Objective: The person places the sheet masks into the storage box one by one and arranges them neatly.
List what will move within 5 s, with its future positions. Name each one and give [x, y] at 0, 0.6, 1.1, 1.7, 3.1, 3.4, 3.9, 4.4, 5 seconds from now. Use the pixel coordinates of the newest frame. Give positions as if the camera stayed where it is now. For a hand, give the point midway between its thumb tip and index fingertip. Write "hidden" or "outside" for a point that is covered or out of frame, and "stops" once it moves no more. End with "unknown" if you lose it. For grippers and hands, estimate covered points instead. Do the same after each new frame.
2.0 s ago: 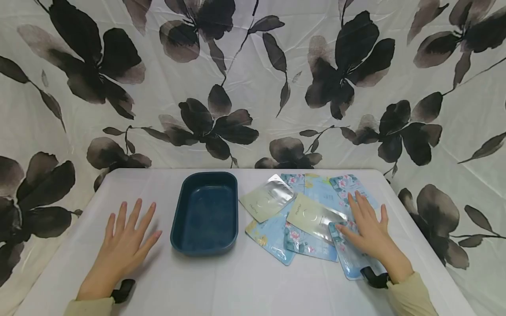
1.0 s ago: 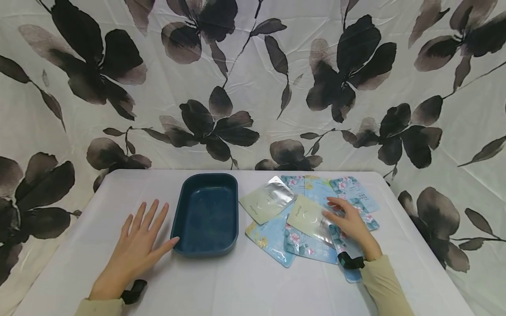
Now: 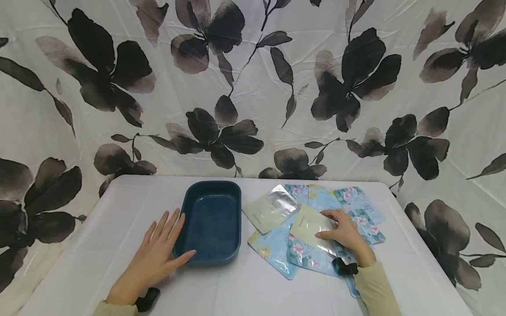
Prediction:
pale green and silver sheet mask packet: [318, 230] [318, 229] [316, 229] [316, 214] [304, 213] [298, 211] [284, 204] [268, 193] [240, 186]
right hand: [310, 221] [308, 219] [310, 217] [317, 204] [308, 210] [304, 207] [292, 199] [277, 189] [250, 180]

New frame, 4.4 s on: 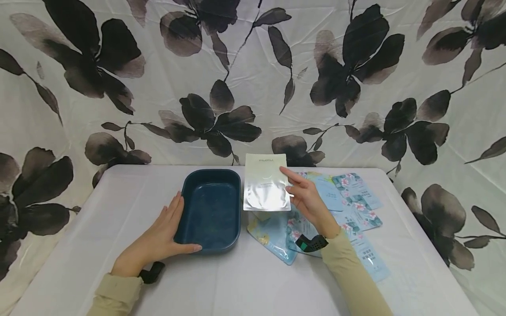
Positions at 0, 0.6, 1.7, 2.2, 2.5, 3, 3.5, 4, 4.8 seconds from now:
pale green and silver sheet mask packet: [266, 183] [238, 175] [208, 206] [205, 211] [205, 212] stops
right hand: [276, 178] [248, 169] [213, 196] [208, 203] [205, 203] [203, 203] [203, 194] [214, 179] [273, 157]

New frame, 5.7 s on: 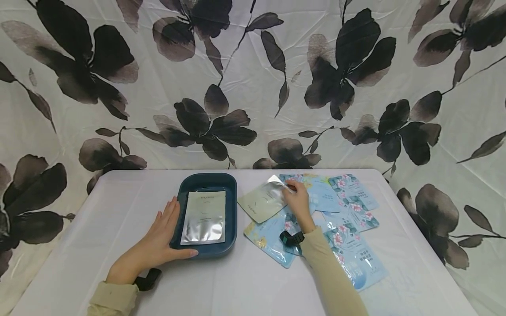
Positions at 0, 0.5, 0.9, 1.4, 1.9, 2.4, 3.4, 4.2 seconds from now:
right hand: [276, 184] [269, 191] [267, 192] [266, 193] [266, 193] [268, 189] stops

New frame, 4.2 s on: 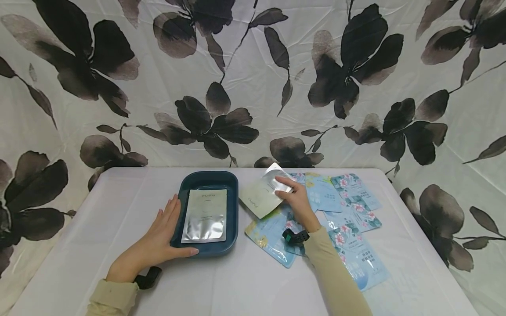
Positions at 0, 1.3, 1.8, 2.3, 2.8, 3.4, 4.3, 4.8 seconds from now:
pale green and silver sheet mask packet: [267, 190] [266, 187] [251, 190] [228, 190] [213, 203] [201, 214] stops
right hand: [268, 185] [271, 177] [254, 179] [229, 177] [210, 188] [204, 201] [204, 198] [202, 196]

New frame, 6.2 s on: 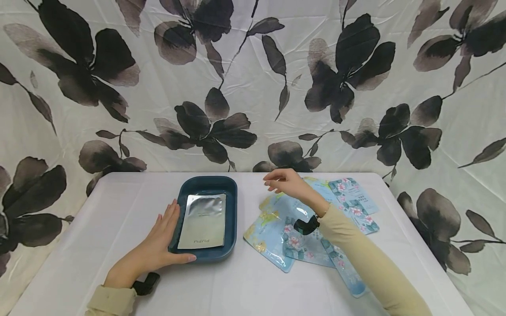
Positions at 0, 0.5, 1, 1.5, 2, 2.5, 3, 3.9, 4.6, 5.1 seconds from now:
blue sheet mask packet with yellow flowers: [288, 207] [288, 207] [288, 207] [285, 206] [285, 205] [285, 200] [284, 189] [270, 179] [235, 181] [216, 192]
right hand: [258, 181] [282, 179] [281, 189] [276, 193] [279, 198] [278, 190] [279, 173] [270, 168] [239, 171] [221, 183]

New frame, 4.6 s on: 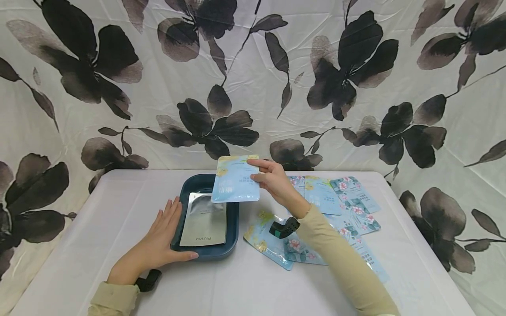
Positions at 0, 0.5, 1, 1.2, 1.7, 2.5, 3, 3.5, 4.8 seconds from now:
blue sheet mask packet with yellow flowers: [237, 178] [218, 190] [206, 207] [203, 210] [202, 215] [204, 218] stops
right hand: [241, 169] [223, 181] [210, 196] [208, 200] [204, 205] [209, 196] [227, 190] [256, 183] [258, 222]

